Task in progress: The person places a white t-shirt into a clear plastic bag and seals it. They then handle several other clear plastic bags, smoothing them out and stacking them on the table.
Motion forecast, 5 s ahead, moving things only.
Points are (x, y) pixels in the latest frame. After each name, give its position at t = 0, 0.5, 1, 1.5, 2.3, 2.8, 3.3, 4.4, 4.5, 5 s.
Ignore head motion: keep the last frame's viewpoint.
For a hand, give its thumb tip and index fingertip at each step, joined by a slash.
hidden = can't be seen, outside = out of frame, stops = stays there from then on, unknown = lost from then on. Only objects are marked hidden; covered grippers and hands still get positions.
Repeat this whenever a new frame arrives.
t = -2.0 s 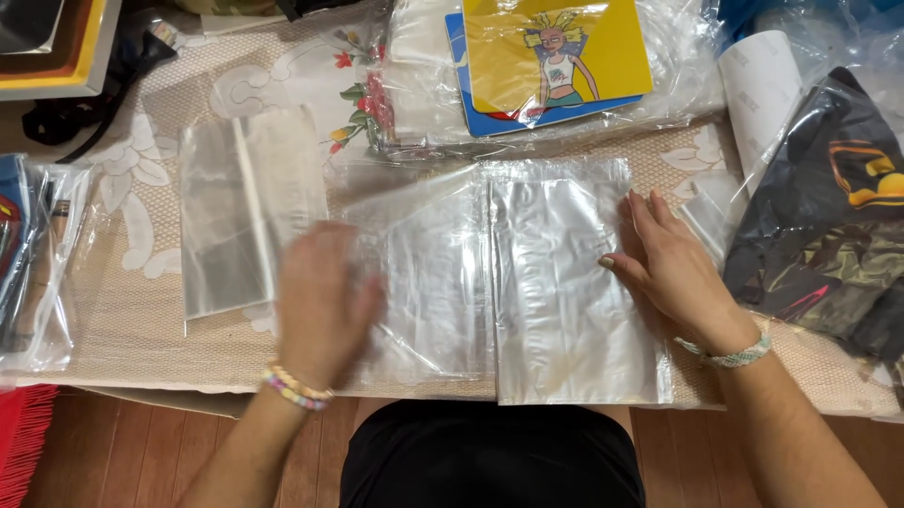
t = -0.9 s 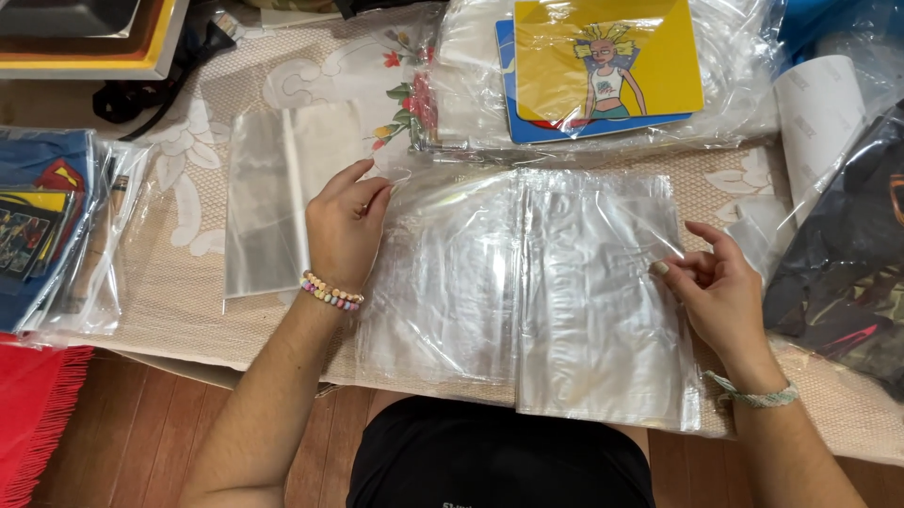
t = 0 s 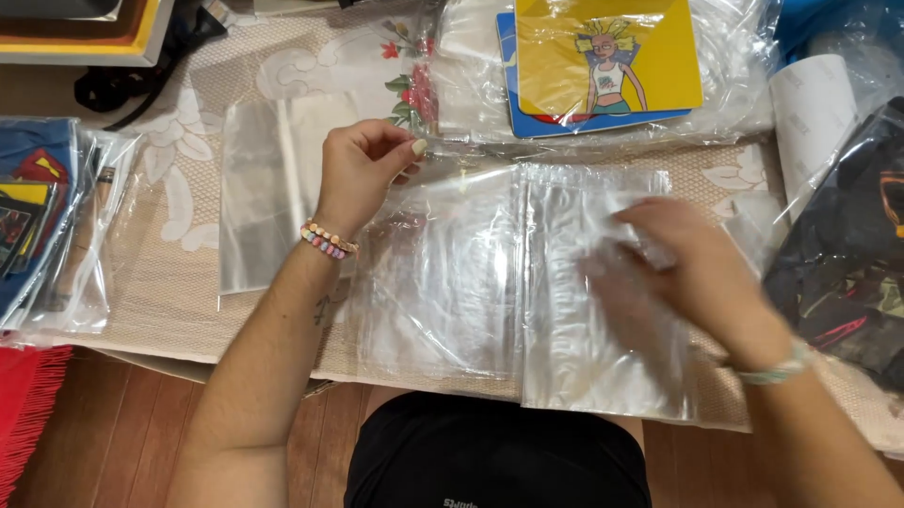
large clear plastic bag: (487, 268) (462, 265) (447, 257) (454, 259) (455, 267) (471, 266) (490, 265) (495, 262) (497, 262) (512, 269)
stack of silvery clear plastic bags: (603, 291) (613, 303) stops
left hand: (422, 144)/(418, 146) (409, 128)/(409, 132) (419, 164)/(415, 138) (417, 136)/(419, 135) (365, 162)/(369, 159) (374, 166)/(375, 165) (386, 176)/(386, 174) (462, 237)/(408, 170) (461, 237)/(405, 173) (583, 230)/(576, 180)
right hand: (618, 260)/(612, 229) (510, 282)/(524, 273) (449, 150)/(443, 144) (445, 160)/(444, 154) (537, 183)/(531, 179) (587, 190)/(576, 176) (613, 180)/(615, 176) (609, 181)/(613, 173) (611, 177)/(619, 163) (626, 443)/(639, 391)

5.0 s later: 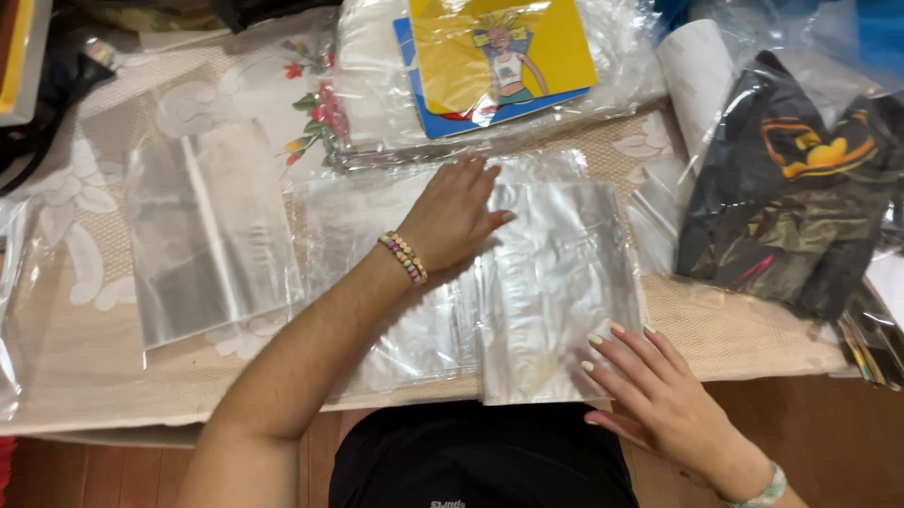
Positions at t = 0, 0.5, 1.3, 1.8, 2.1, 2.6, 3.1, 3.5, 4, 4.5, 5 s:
stack of silvery clear plastic bags: (557, 289) (536, 256) stops
left hand: (511, 218)/(498, 171) (498, 215)/(482, 168) (503, 194)/(475, 188) (320, 249)/(322, 246) (315, 255)/(301, 231) (306, 249)/(308, 230) (322, 311)/(288, 251) (317, 333)/(290, 277) (331, 152)/(357, 171) (342, 185)/(343, 171) (418, 195)/(418, 186)
right hand: (586, 416)/(587, 364) (565, 354)/(561, 311) (543, 331)/(525, 323) (480, 330)/(468, 323) (560, 239)/(564, 161) (579, 201)/(588, 150) (592, 228)/(611, 155) (590, 223)/(596, 169) (356, 329)/(316, 298) (544, 194)/(547, 135) (539, 195)/(531, 150)

